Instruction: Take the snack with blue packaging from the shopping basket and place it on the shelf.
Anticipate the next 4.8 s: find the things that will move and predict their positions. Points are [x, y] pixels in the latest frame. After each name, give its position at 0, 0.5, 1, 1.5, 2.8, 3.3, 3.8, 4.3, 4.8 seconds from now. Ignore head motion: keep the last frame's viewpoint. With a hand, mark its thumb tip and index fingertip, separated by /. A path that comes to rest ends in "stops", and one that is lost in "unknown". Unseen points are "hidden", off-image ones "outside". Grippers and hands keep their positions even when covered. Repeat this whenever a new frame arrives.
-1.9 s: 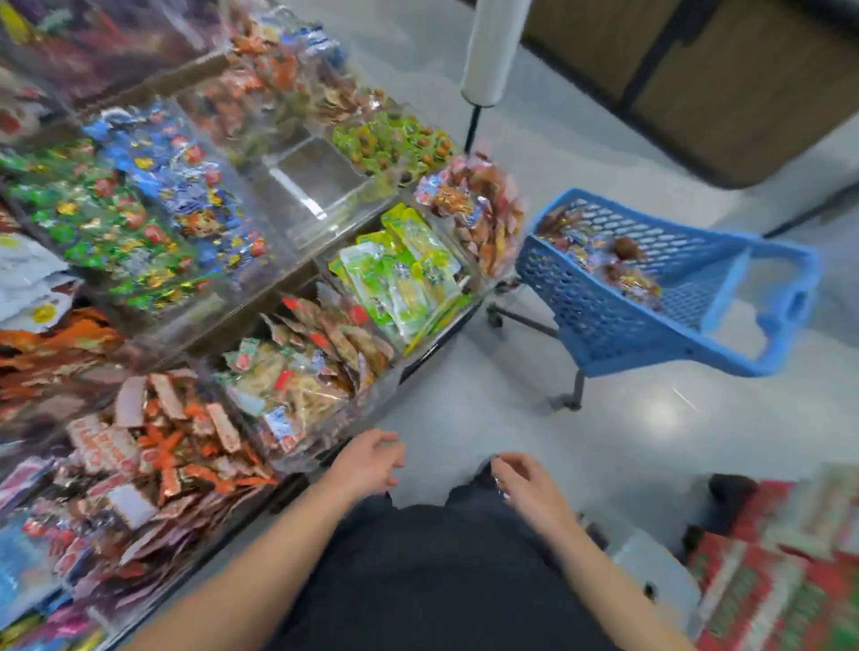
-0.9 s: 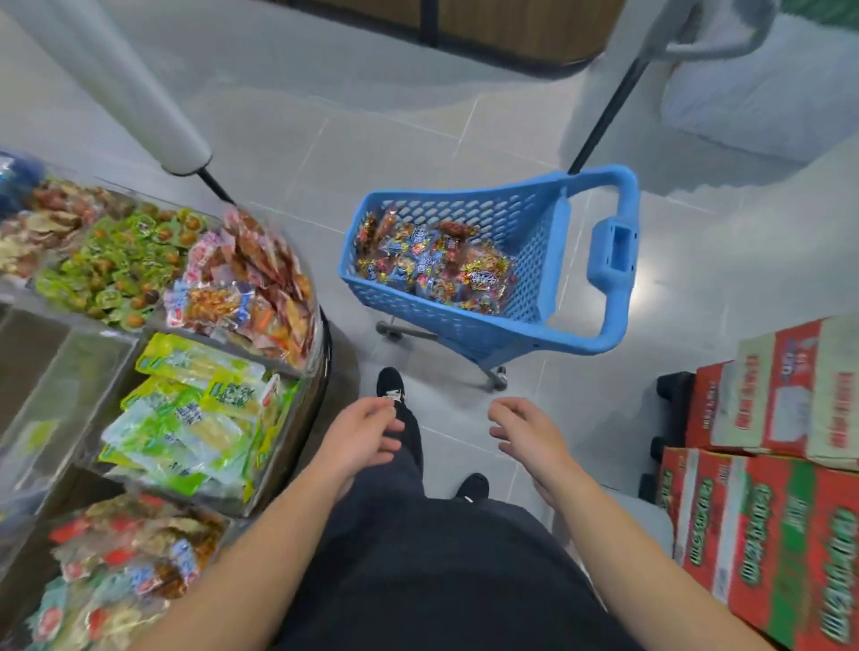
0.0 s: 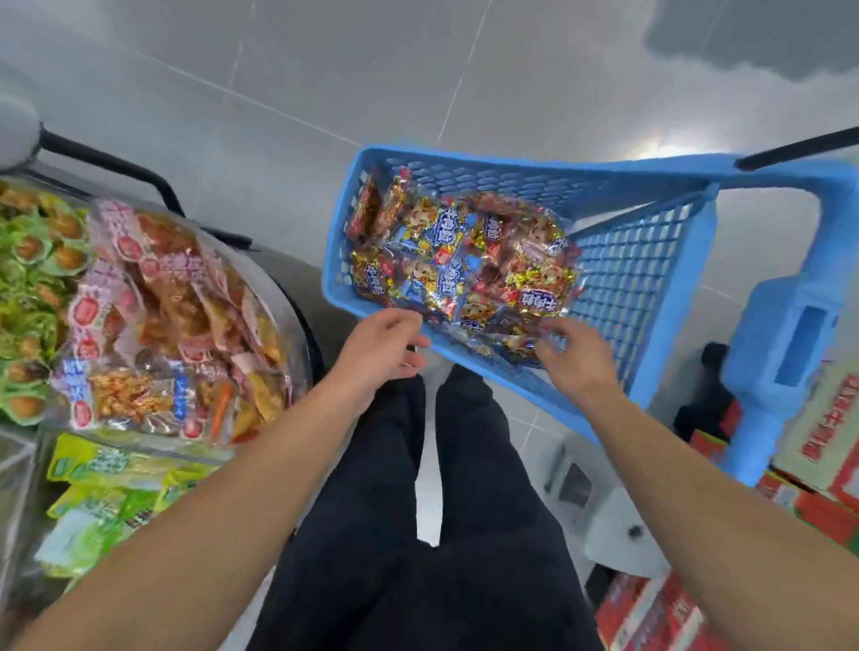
blue beef cube snack packet: [494, 326] [545, 286] [473, 290] [424, 320] [355, 313] hidden hidden hidden hidden
blue beef cube snack packet: [431, 283] [431, 283] [431, 283] [431, 283] [403, 305] [389, 309] [347, 286] [361, 282] hidden
blue beef cube snack packet: [436, 226] [436, 226] [436, 226] [436, 226] [436, 226] [436, 226] [448, 221] [448, 273] [382, 297]
left hand: [417, 313]/[423, 315] [462, 292]/[466, 290] [450, 296]/[449, 281] [417, 308]/[417, 299] [370, 309]/[364, 296] [390, 314]/[376, 288] [348, 289]/[335, 279] [363, 281]/[343, 259] [383, 298]/[365, 276]
right hand: [539, 339]/[543, 325] [596, 264]/[581, 270] [491, 324]/[494, 316] [460, 309]/[467, 315] [431, 298]/[440, 293] [413, 281]/[425, 262] [463, 222]/[482, 220] [478, 250]/[476, 227] [383, 263]/[376, 241]

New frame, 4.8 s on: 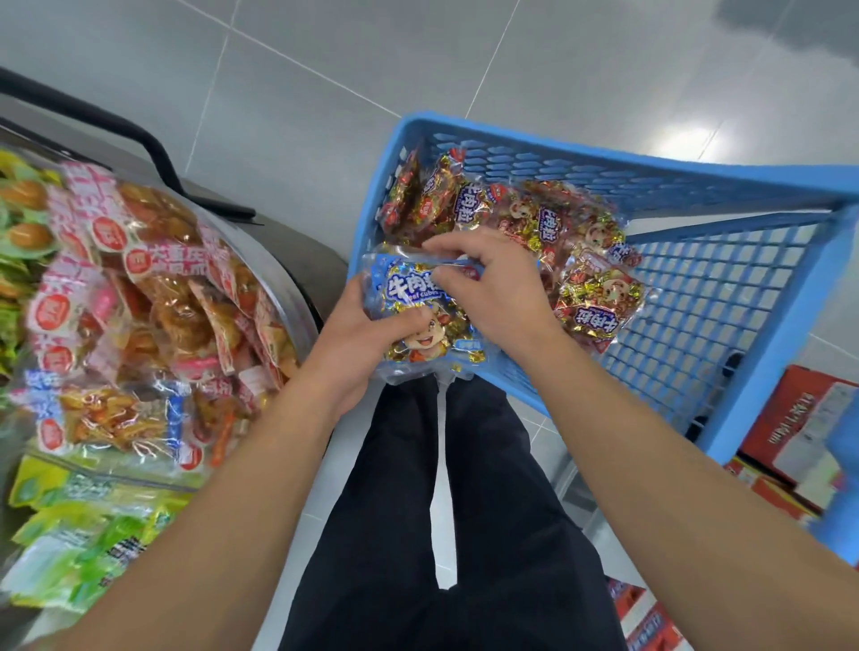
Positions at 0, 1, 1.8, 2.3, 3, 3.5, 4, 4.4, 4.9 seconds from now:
blue beef cube snack packet: [427, 311] [384, 309] outside outside outside outside outside outside outside
blue beef cube snack packet: hidden [552, 293] outside outside outside outside outside outside outside
left hand: [433, 316]/[406, 281] [387, 318]/[349, 283] outside outside outside outside outside outside outside
right hand: [433, 270]/[426, 242] [563, 286]/[584, 295] outside outside outside outside outside outside outside

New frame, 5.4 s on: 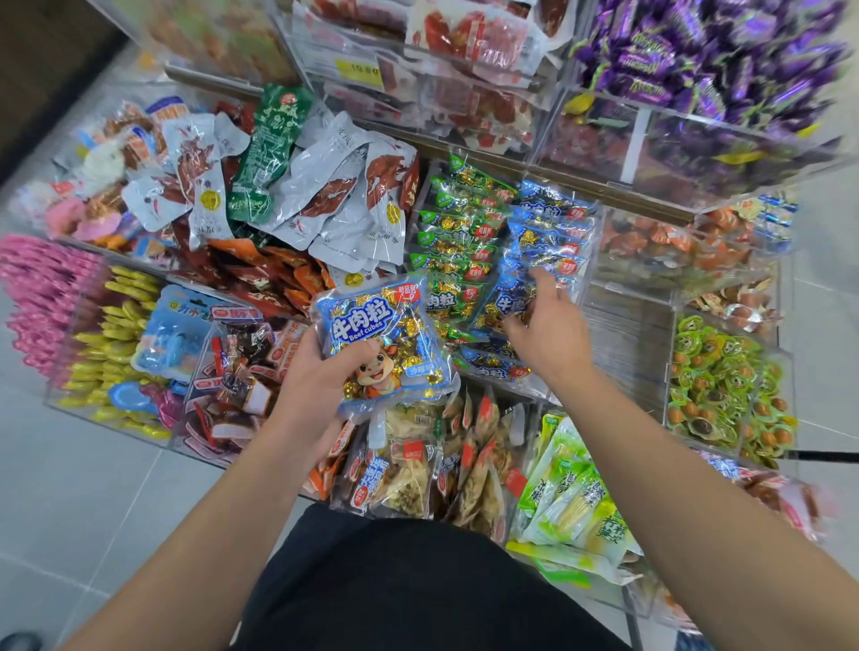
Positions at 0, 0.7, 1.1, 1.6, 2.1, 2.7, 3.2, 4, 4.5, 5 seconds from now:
blue beef cube snack packet: [381, 344] [393, 362] [382, 358] [387, 359] [429, 379] [470, 369] [567, 341] [520, 334] stops
blue beef cube snack packet: [517, 301] [528, 299] [503, 304] [528, 292] [535, 293] stops
left hand: [375, 346]/[365, 321] [383, 356]/[373, 329] [372, 355]/[361, 328] [377, 355]/[365, 329] [434, 375]/[406, 332] [387, 351]/[396, 335] [354, 337]/[357, 325] [369, 339]/[369, 320] [369, 341]/[371, 325] [373, 347]/[378, 332]
right hand: [511, 317]/[531, 272] [540, 325]/[549, 289] [526, 297]/[519, 290] [543, 322]/[548, 285] [440, 359]/[461, 336] [478, 349]/[497, 352] [587, 301]/[592, 319] [527, 324]/[534, 315] [542, 335]/[543, 333] [549, 323]/[541, 314]

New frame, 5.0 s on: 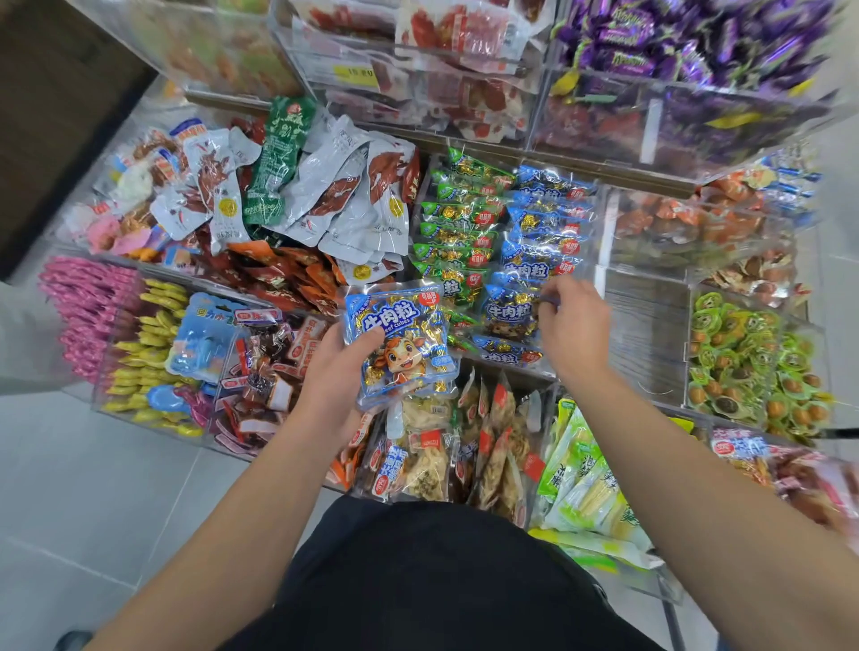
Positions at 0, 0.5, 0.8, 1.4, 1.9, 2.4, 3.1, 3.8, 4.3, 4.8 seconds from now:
blue beef cube snack packet: hidden hidden [412, 353] [412, 362] [408, 365] [408, 366] [417, 369] [524, 338] [517, 330] [514, 340]
blue beef cube snack packet: [400, 341] [418, 350] [454, 362] [526, 304] [514, 315] [515, 324] [514, 328] [517, 319] [519, 312] [519, 312]
left hand: [380, 330]/[383, 315] [399, 340]/[401, 328] [449, 357]/[433, 331] [405, 326]/[380, 312] [401, 337]/[394, 326] [399, 336]/[395, 322] [402, 346]/[397, 340] [439, 351]/[434, 323] [438, 382]/[430, 318] [436, 387]/[414, 333]
right hand: [554, 302]/[546, 294] [555, 321]/[563, 288] [468, 350]/[477, 321] [558, 295]/[551, 286] [533, 327]/[531, 324] [526, 329]/[526, 322] [522, 329]/[522, 318] [552, 338]/[563, 322] [537, 337]/[530, 323] [536, 344]/[535, 332]

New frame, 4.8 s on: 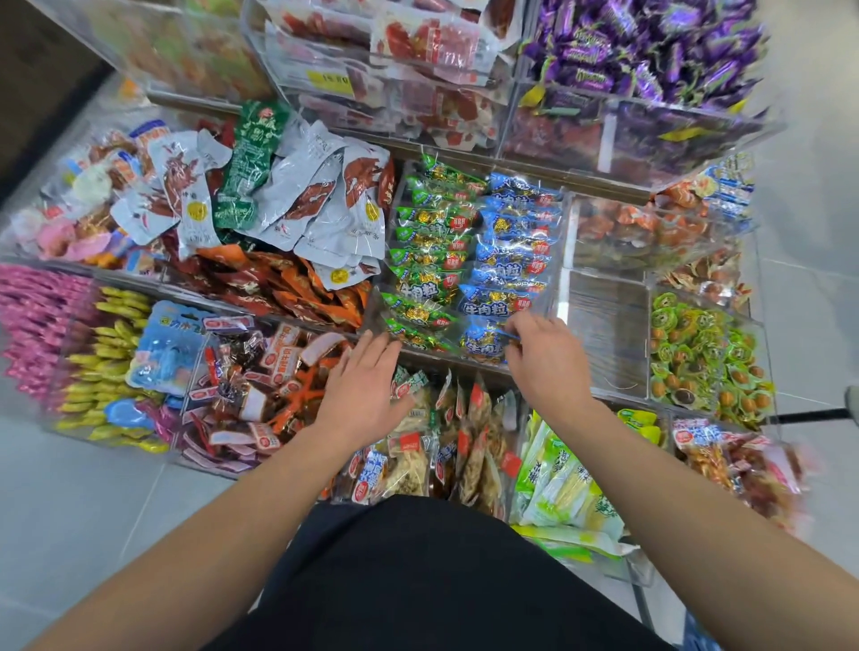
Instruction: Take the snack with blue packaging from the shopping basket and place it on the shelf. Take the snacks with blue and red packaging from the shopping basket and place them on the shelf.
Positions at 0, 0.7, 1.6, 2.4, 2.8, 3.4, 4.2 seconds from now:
left hand: [416, 388]/[393, 335] [412, 393]/[393, 336] [408, 404]/[405, 362] outside outside outside outside
right hand: [512, 343]/[511, 331] [494, 344]/[488, 329] [511, 392]/[538, 356] outside outside outside outside

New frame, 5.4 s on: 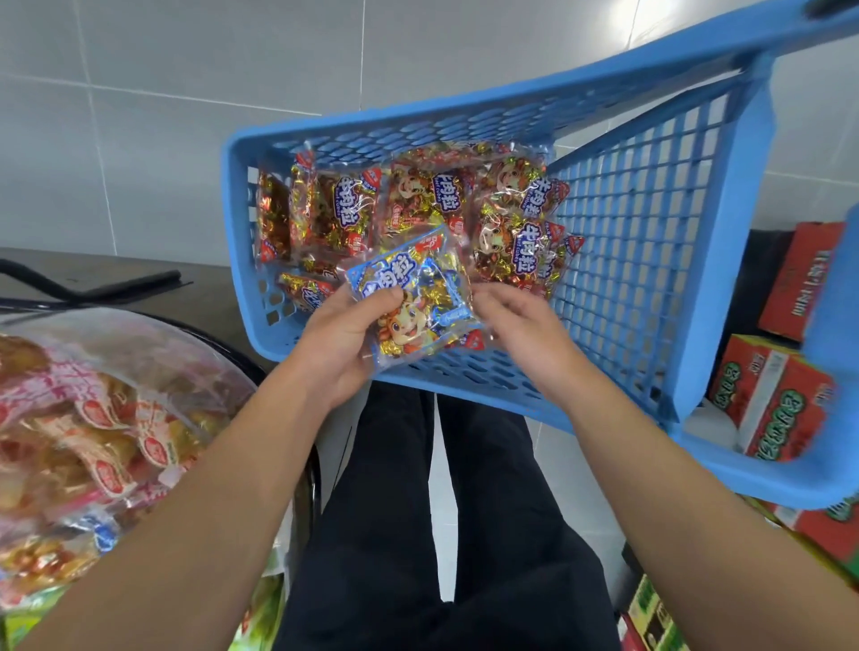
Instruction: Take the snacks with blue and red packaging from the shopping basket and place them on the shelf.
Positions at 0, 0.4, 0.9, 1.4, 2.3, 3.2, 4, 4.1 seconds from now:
blue beef cube snack packet: [413, 295] [374, 292] [324, 379] outside outside outside outside outside
red beef cube snack packet: [518, 251] [514, 245] [551, 317] outside outside outside outside outside
left hand: [404, 296]/[406, 280] [372, 291]/[367, 279] [319, 379]/[311, 352] outside outside outside outside outside
right hand: [470, 293]/[455, 287] [501, 242]/[527, 241] [564, 312]/[559, 286] outside outside outside outside outside

